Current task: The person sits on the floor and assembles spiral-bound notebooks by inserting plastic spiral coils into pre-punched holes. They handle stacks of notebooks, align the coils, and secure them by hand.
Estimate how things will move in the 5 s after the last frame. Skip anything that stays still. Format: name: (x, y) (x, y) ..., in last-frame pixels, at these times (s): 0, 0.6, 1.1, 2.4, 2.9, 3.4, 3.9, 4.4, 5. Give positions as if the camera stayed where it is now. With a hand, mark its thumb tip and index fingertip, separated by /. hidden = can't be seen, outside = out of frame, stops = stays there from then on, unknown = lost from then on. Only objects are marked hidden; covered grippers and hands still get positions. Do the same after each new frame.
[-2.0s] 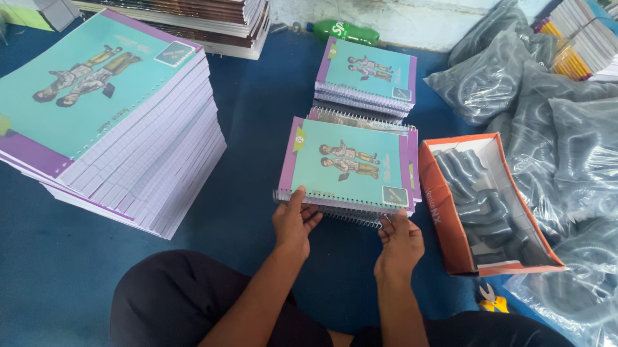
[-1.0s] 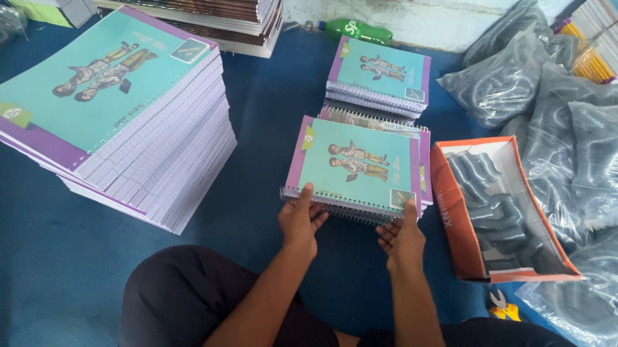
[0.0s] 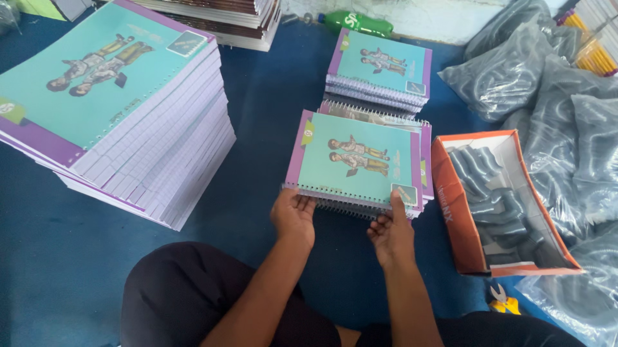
left hand: (293, 186)/(297, 180) (293, 181)/(296, 181) (314, 179)/(315, 189) (311, 191)/(316, 190) (306, 184)/(307, 197) (305, 182)/(307, 199) (305, 182)/(306, 199) (294, 192)/(298, 188) (304, 181)/(303, 195)
right hand: (396, 194)/(385, 210) (381, 203)/(378, 202) (387, 204)/(378, 200) (390, 216)/(392, 212) (390, 207)/(390, 213) (412, 218)/(408, 218) (412, 214)/(403, 214) (415, 204)/(399, 214) (405, 203)/(390, 200)

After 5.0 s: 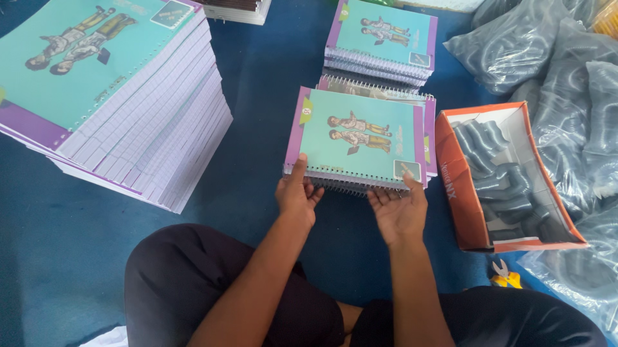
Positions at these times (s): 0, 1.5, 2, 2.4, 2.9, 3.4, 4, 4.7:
left hand: (303, 157)/(303, 172) (303, 160)/(302, 176) (298, 162)/(302, 165) (315, 162)/(314, 177) (314, 160)/(313, 176) (312, 160)/(315, 175) (302, 165)/(303, 167) (291, 167)/(297, 161)
right hand: (408, 177)/(393, 175) (395, 173)/(379, 190) (388, 181)/(385, 184) (397, 179)/(393, 185) (423, 194)/(419, 193) (425, 187)/(412, 188) (425, 177)/(401, 193) (405, 179)/(397, 183)

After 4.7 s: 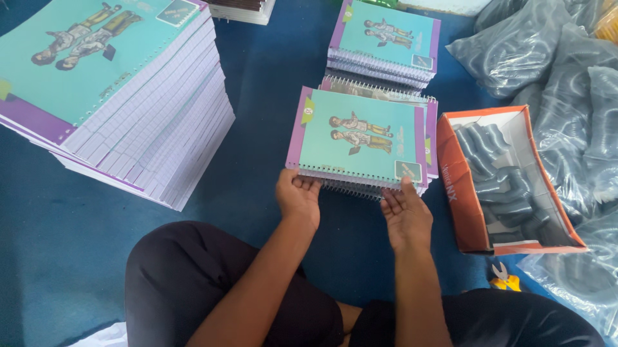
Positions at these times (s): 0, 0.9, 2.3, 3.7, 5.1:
left hand: (292, 165)/(299, 160) (307, 165)/(310, 165) (328, 158)/(335, 170) (430, 187)/(427, 187) (421, 203)/(430, 187)
right hand: (406, 180)/(398, 184) (406, 175)/(393, 188) (421, 200)/(415, 195) (429, 197)/(422, 192) (435, 191)/(426, 193)

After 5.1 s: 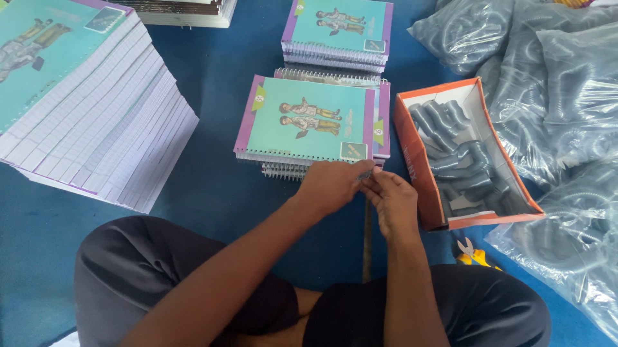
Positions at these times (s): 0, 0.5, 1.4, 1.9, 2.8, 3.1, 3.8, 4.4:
teal and purple spiral notebook: (307, 120) (308, 120) (307, 121) (309, 120) (280, 121) (258, 159) (277, 185) (286, 180)
left hand: (361, 182)/(369, 165) (363, 185)/(364, 170) (349, 180)/(342, 182) (293, 147)/(295, 151) (264, 99)/(256, 94) (264, 141)/(271, 127) (287, 174)/(293, 155) (330, 171)/(332, 147)
right hand: (379, 169)/(371, 173) (374, 174)/(369, 178) (374, 173)/(370, 176) (379, 173)/(374, 176) (375, 168)/(371, 174) (361, 173)/(380, 158) (324, 180)/(330, 163) (330, 167)/(338, 159)

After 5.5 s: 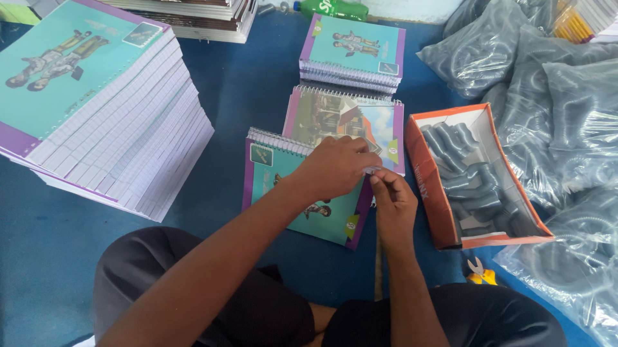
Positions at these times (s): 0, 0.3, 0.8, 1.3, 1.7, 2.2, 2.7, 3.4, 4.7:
right hand: (375, 179)/(371, 175) (375, 179)/(372, 172) (376, 178)/(372, 173) (379, 177)/(372, 176) (380, 178)/(371, 176) (383, 175)/(376, 173) (386, 173)/(380, 171) (388, 174)/(382, 169) (377, 177)/(375, 176)

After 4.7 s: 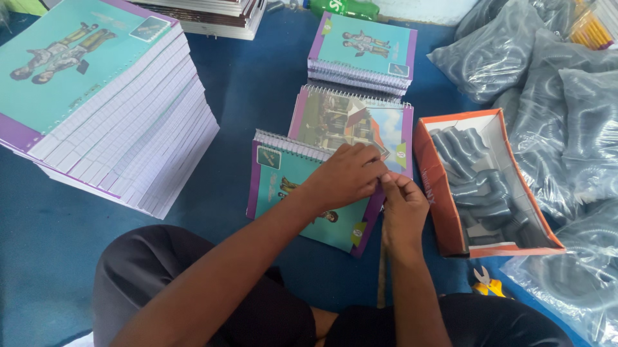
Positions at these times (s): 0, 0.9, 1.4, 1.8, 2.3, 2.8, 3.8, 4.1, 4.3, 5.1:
teal and purple spiral notebook: (315, 194) (316, 199) (312, 201) (313, 193) (363, 118) (368, 101) (372, 106) (372, 78) (377, 36) (371, 22)
left hand: (375, 181)/(381, 172) (361, 202)/(356, 180) (274, 177)/(264, 111) (267, 157)/(269, 143) (303, 85)/(300, 72) (311, 74)/(307, 68) (308, 117)/(303, 112) (309, 93)/(309, 85) (315, 49)/(316, 49) (328, 26)/(325, 31)
right hand: (386, 178)/(384, 177) (350, 214)/(355, 200) (349, 215)/(353, 203) (354, 207)/(356, 195) (416, 119)/(425, 103) (416, 103)/(422, 93) (417, 133)/(415, 120) (423, 109)/(419, 102) (432, 65)/(427, 61) (412, 39)/(411, 42)

